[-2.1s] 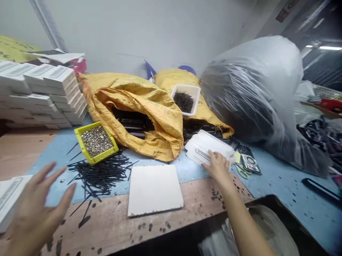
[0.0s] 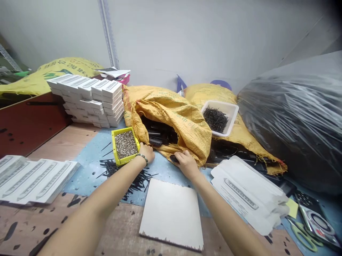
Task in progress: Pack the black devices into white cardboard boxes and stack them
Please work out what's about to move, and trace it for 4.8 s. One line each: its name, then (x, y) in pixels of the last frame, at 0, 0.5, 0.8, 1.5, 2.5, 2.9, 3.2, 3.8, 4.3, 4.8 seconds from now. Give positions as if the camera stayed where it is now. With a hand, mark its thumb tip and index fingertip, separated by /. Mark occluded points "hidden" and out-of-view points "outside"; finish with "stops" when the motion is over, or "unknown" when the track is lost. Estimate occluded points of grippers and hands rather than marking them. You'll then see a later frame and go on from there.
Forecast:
black oblong device: (175, 159) (168, 149) (172, 158) (173, 197) (166, 194) (165, 192) (153, 195) (172, 187) (186, 195) (186, 195)
white printed cardboard box: (246, 195) (246, 195) (246, 195) (246, 195) (246, 195) (246, 195) (246, 195) (246, 195) (246, 184) (158, 224)
small metal piece: hidden hidden hidden (131, 154) (154, 192) (155, 191) (152, 194) hidden hidden hidden
left hand: (157, 155)/(154, 149) (141, 148)/(141, 147) (136, 147)/(133, 144) (131, 154)/(130, 153) (154, 190)/(152, 189) (155, 191)/(153, 193) (152, 192)/(153, 191) (134, 200)/(126, 179) (154, 209)/(155, 188) (176, 242)/(182, 209)
right hand: (174, 159)/(174, 158) (170, 153)/(168, 148) (170, 159)/(169, 151) (175, 187)/(176, 181) (181, 180)/(185, 180) (180, 180)/(184, 181) (174, 188)/(179, 186) (172, 187)/(172, 179) (247, 188)/(247, 185) (175, 227)/(170, 205)

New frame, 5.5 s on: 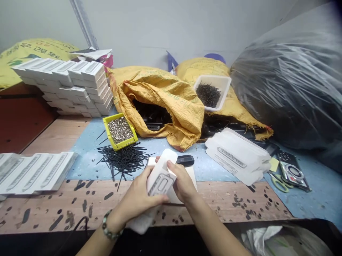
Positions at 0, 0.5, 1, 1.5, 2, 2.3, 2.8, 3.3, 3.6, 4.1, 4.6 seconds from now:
black oblong device: (182, 161) (182, 161) (182, 161) (181, 151) (102, 157) (110, 161) (119, 165) hidden hidden hidden hidden
white printed cardboard box: (155, 188) (156, 177) (168, 152) (138, 167) (103, 163) (109, 165) (121, 171) (121, 171) (119, 169) (30, 166) (30, 171)
thin black stick: hidden hidden hidden hidden (141, 155) (135, 150) (132, 160) hidden hidden hidden hidden
left hand: (168, 193)/(164, 171) (158, 182)/(157, 164) (159, 186)/(135, 151) (139, 175)/(135, 160) (112, 170)/(101, 169) (111, 173)/(107, 163) (128, 181)/(118, 156) (133, 175)/(125, 159) (128, 174)/(118, 160) (54, 159)/(42, 149) (122, 131)/(124, 131)
right hand: (165, 161)/(155, 161) (162, 170)/(157, 163) (178, 151)/(178, 147) (179, 151)/(186, 136) (144, 155)/(142, 156) (137, 152)/(135, 154) (134, 153)/(132, 139) (124, 167)/(119, 158) (126, 167)/(123, 164) (155, 125)/(152, 119) (154, 132)/(152, 125)

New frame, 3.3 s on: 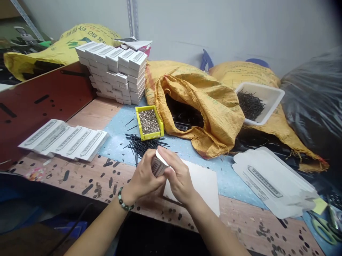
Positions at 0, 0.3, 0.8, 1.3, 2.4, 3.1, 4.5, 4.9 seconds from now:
white printed cardboard box: (159, 165) (158, 163) (76, 137) (76, 141) stops
black oblong device: hidden hidden (181, 126) (178, 127) (209, 169) (204, 167) (198, 174) (198, 174)
white printed cardboard box: (266, 182) (266, 182) (266, 182) (266, 182) (266, 182) (266, 182) (272, 174) (189, 181)
small metal piece: hidden hidden hidden hidden (173, 159) (178, 164) hidden hidden
left hand: (162, 171)/(162, 154) (159, 169)/(160, 155) (94, 136)/(86, 125) (152, 124)/(153, 125) (176, 165)/(172, 161) (179, 163)/(175, 165) (214, 188)/(214, 172) (207, 189)/(209, 174)
right hand: (165, 162)/(158, 151) (165, 163)/(162, 159) (185, 125)/(182, 119) (180, 132)/(179, 125) (215, 163)/(215, 160) (215, 160)/(218, 161) (276, 183)/(273, 180) (209, 183)/(211, 165)

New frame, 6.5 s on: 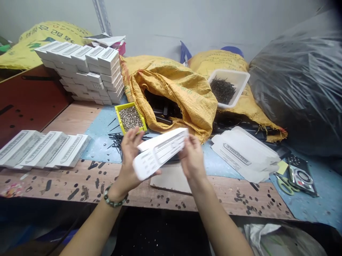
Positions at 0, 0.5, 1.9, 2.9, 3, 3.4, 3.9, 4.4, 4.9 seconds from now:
black oblong device: hidden (170, 144) (199, 162) (203, 162) (203, 165) (194, 168) (179, 156) (172, 151) (173, 150)
white printed cardboard box: (161, 152) (139, 159) (130, 157) (142, 178) (142, 178) (145, 175) (154, 169) (131, 162) (141, 169)
left hand: (162, 169)/(143, 132) (139, 167)/(134, 155) (137, 166)/(127, 162) (147, 188)/(143, 172) (146, 188)/(142, 172) (147, 186)/(142, 174) (153, 177)/(154, 164) (131, 170)/(126, 163) (137, 175)/(135, 170)
right hand: (180, 141)/(177, 137) (172, 142)/(177, 132) (189, 158)/(195, 161) (214, 152)/(209, 149) (222, 154)/(220, 156) (187, 164)/(192, 164) (186, 148)/(182, 147) (170, 152)/(178, 153) (179, 140)/(176, 145)

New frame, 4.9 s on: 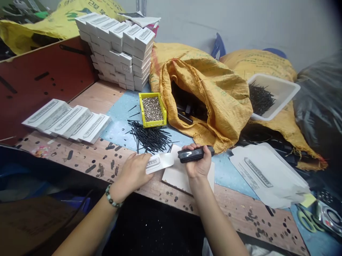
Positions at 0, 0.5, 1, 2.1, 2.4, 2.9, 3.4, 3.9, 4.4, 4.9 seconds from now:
black oblong device: (196, 154) (151, 140) (137, 145) (163, 152) hidden hidden hidden hidden hidden hidden
white printed cardboard box: (157, 164) (146, 143) (135, 146) (161, 156) (157, 158) (144, 146) (86, 126) stops
black oblong device: hidden hidden hidden hidden hidden hidden (183, 118) (203, 157) (206, 159) (209, 159)
small metal piece: hidden hidden hidden hidden hidden hidden hidden hidden (164, 123) (184, 154)
left hand: (152, 169)/(151, 164) (144, 151)/(140, 140) (137, 153)/(133, 138) (161, 165)/(162, 146) (156, 165)/(160, 148) (143, 150)/(144, 130) (143, 114)/(145, 109) (160, 113)/(158, 113) (165, 120)/(161, 121) (185, 154)/(179, 151)
right hand: (205, 145)/(199, 149) (170, 140)/(170, 133) (165, 145)/(163, 149) (171, 139)/(159, 136) (162, 158)/(157, 142) (157, 148)/(150, 138) (183, 125)/(183, 119) (199, 159)/(202, 156) (203, 152)/(205, 146) (220, 152)/(219, 148)

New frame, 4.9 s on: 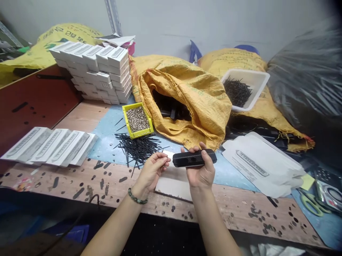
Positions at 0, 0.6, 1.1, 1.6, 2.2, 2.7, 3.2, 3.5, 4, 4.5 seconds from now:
white printed cardboard box: (255, 164) (255, 164) (255, 164) (260, 160) (174, 157) (161, 194) (161, 203) (170, 177) (167, 167) (119, 155)
left hand: (169, 158)/(165, 156) (173, 160)/(171, 162) (171, 167)/(170, 155) (164, 158)/(163, 150) (188, 166)/(183, 146) (173, 195)/(178, 187) (170, 182)/(177, 183) (170, 182)/(175, 164) (170, 173)/(170, 162) (148, 169)/(143, 149)
right hand: (202, 150)/(202, 146) (196, 153)/(200, 154) (187, 159)/(188, 159) (246, 164)/(256, 156) (191, 185)/(186, 167) (183, 161)/(180, 153) (172, 163)/(162, 159) (181, 166)/(170, 155) (172, 174)/(168, 169) (191, 167)/(179, 160)

